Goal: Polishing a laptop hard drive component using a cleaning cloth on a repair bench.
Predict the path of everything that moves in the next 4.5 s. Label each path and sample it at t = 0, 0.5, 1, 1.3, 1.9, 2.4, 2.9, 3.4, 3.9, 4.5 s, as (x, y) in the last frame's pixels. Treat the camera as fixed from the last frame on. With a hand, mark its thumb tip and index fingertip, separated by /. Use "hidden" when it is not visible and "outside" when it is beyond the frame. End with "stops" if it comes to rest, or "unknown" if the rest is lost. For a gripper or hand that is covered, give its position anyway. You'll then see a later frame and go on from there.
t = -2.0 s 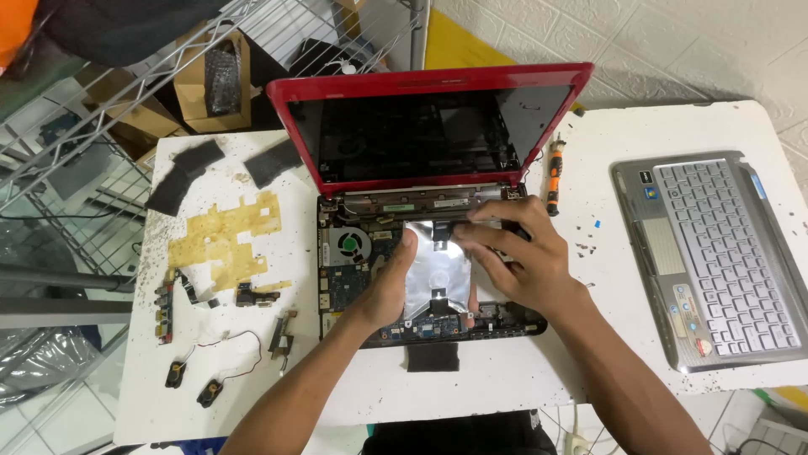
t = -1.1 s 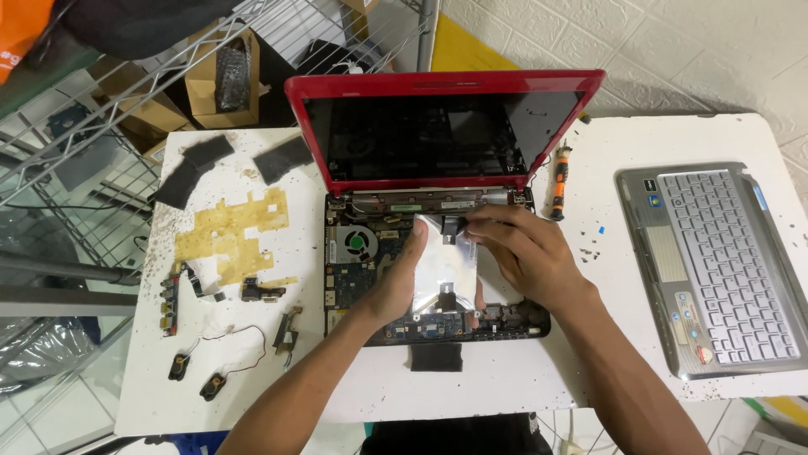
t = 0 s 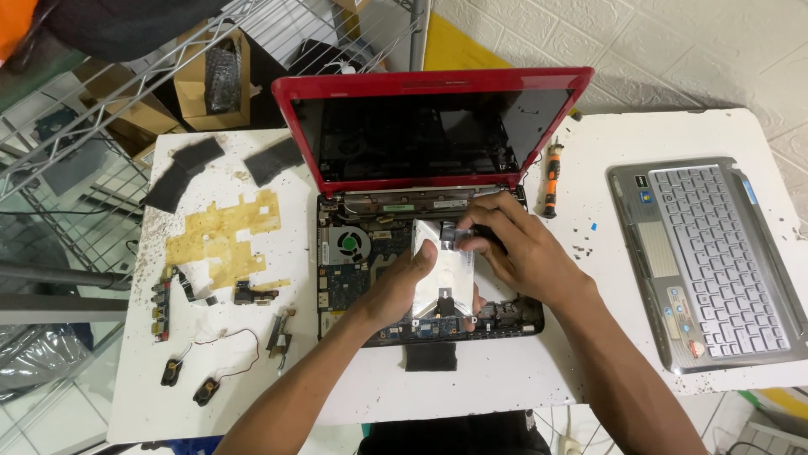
silver foil-covered hard drive: (442, 268) (443, 268) (442, 269) (443, 272) (448, 277) (451, 282) (450, 283) (450, 283) (447, 279) (447, 276)
black cleaning cloth: (482, 233) (487, 239) (488, 238) (488, 243) (488, 246) (493, 246) (493, 244) (491, 244) (494, 241) hidden
left hand: (433, 240)/(457, 227) (439, 245)/(461, 232) (433, 245)/(455, 232) (436, 250)/(456, 236) (444, 261)/(461, 245) (451, 267)/(465, 251) (445, 269)/(457, 254) (450, 266)/(463, 255) (447, 258)/(464, 246) (441, 255)/(453, 241)
right hand: (461, 241)/(461, 224) (462, 245)/(462, 226) (461, 248)/(459, 224) (460, 250)/(460, 227) (458, 249)/(462, 232) (460, 253)/(466, 233) (461, 257)/(469, 234) (460, 255)/(470, 234) (462, 255)/(470, 228) (469, 231)/(465, 231)

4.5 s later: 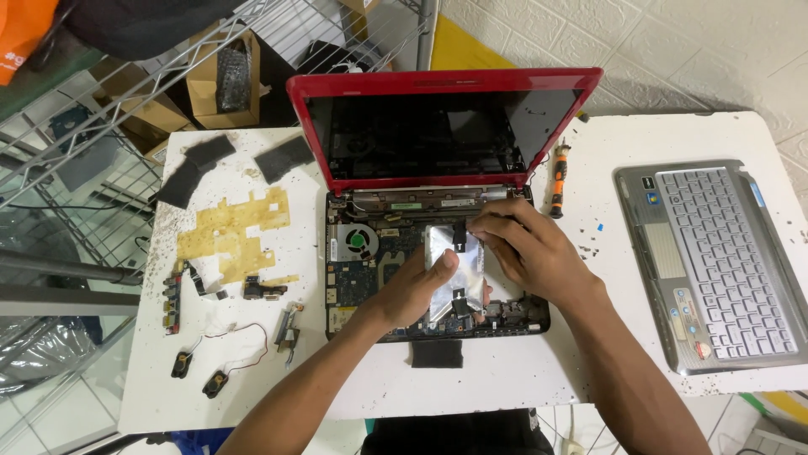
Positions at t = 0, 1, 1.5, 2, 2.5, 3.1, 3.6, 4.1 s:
left hand: (449, 252)/(460, 239) (468, 250)/(464, 272) (460, 241)/(468, 227) (462, 257)/(470, 239) (469, 260)/(470, 244) (480, 267)/(492, 253) (491, 284)/(493, 269) (478, 275)/(492, 255)
right hand: (478, 227)/(474, 228) (480, 229)/(472, 231) (479, 224)/(470, 226) (470, 233)/(466, 224) (469, 234)/(465, 225) (467, 234)/(467, 225) (469, 241)/(466, 227) (473, 244)/(473, 227)

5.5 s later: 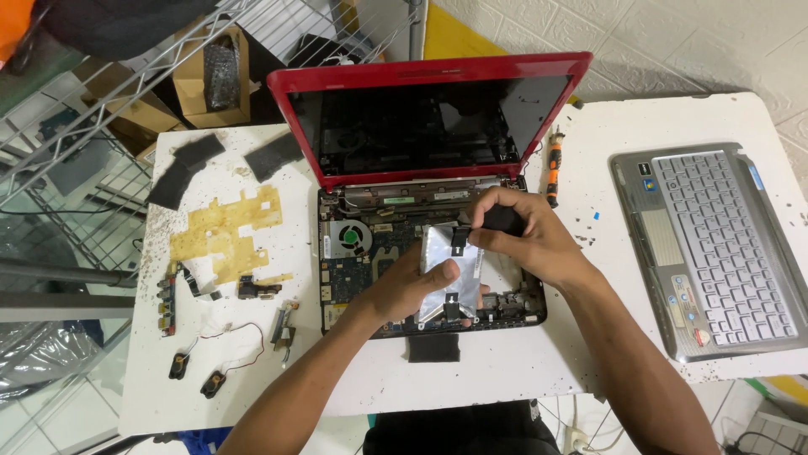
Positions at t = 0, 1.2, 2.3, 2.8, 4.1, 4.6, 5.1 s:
silver foil-covered hard drive: (451, 272) (446, 277) (444, 238) (463, 239) stops
black cleaning cloth: (502, 221) (493, 235) (485, 230) hidden hidden hidden (502, 232)
left hand: (475, 268)/(493, 272) (444, 267)/(466, 253) (423, 220)/(418, 272) (434, 217)/(440, 196) (427, 216)/(447, 212) (421, 220)/(446, 219) (427, 218)/(446, 215)
right hand: (471, 240)/(472, 230) (463, 245)/(454, 234) (489, 190)/(453, 197) (485, 204)/(493, 249) (475, 218)/(485, 238) (470, 226)/(483, 233) (476, 214)/(474, 237)

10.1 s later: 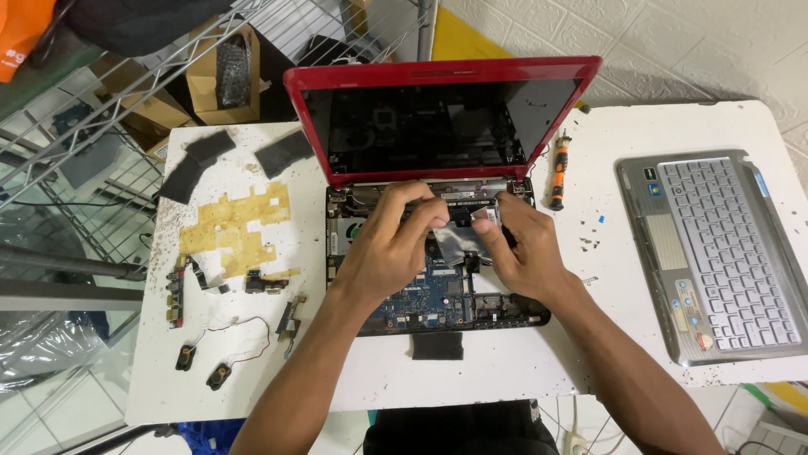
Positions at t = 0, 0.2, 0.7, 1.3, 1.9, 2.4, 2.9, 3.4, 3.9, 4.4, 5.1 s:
silver foil-covered hard drive: (465, 234) (467, 234) (462, 235) (456, 239) (447, 241) (450, 241) (452, 245) (456, 246) (454, 250) (464, 254) (470, 221)
black cleaning cloth: (509, 236) (511, 235) (506, 237) (500, 242) (490, 246) (493, 245) hidden hidden hidden hidden hidden
left hand: (434, 209)/(447, 211) (440, 214)/(447, 216) (448, 208)/(456, 181) (439, 210)/(454, 194) (435, 229)/(450, 200) (439, 231)/(457, 199) (443, 216)/(457, 195) (443, 220)/(460, 195) (435, 216)/(454, 202) (455, 230)/(469, 213) (480, 234)/(462, 204)
right hand: (480, 221)/(479, 230) (480, 220)/(479, 230) (480, 218)/(473, 236) (473, 222)/(470, 240) (458, 229)/(463, 244) (465, 228)/(468, 241) (468, 218)/(468, 252) (479, 216)/(477, 260) (472, 215)/(476, 265) (471, 213)/(488, 263) (513, 184)/(497, 233)

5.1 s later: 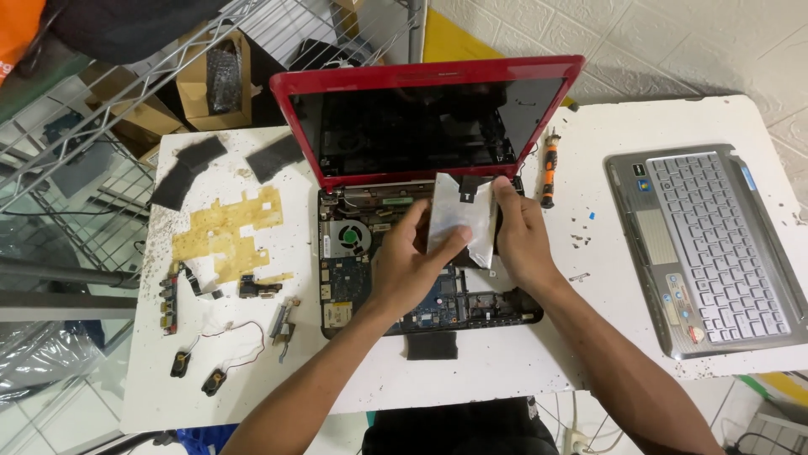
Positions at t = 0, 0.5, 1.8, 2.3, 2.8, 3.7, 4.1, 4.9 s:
silver foil-covered hard drive: (461, 221) (424, 199) (412, 197) (417, 194) (420, 192) (427, 199) (425, 197) (431, 203)
black cleaning cloth: hidden (518, 218) (464, 201) (464, 203) (478, 188) (495, 210) (492, 209) (498, 215)
left hand: (470, 233)/(453, 204) (409, 197)/(405, 185) (444, 237)/(388, 189) (446, 237)/(402, 192) (443, 226)/(407, 188) (447, 229)/(409, 188) (447, 229)/(410, 189) (444, 246)/(412, 185)
right hand: (502, 183)/(488, 232) (517, 195)/(504, 198) (471, 210)/(457, 204) (468, 209)/(456, 207) (491, 193)/(473, 192) (466, 209)/(461, 189) (464, 205)/(462, 186) (467, 220)/(469, 206)

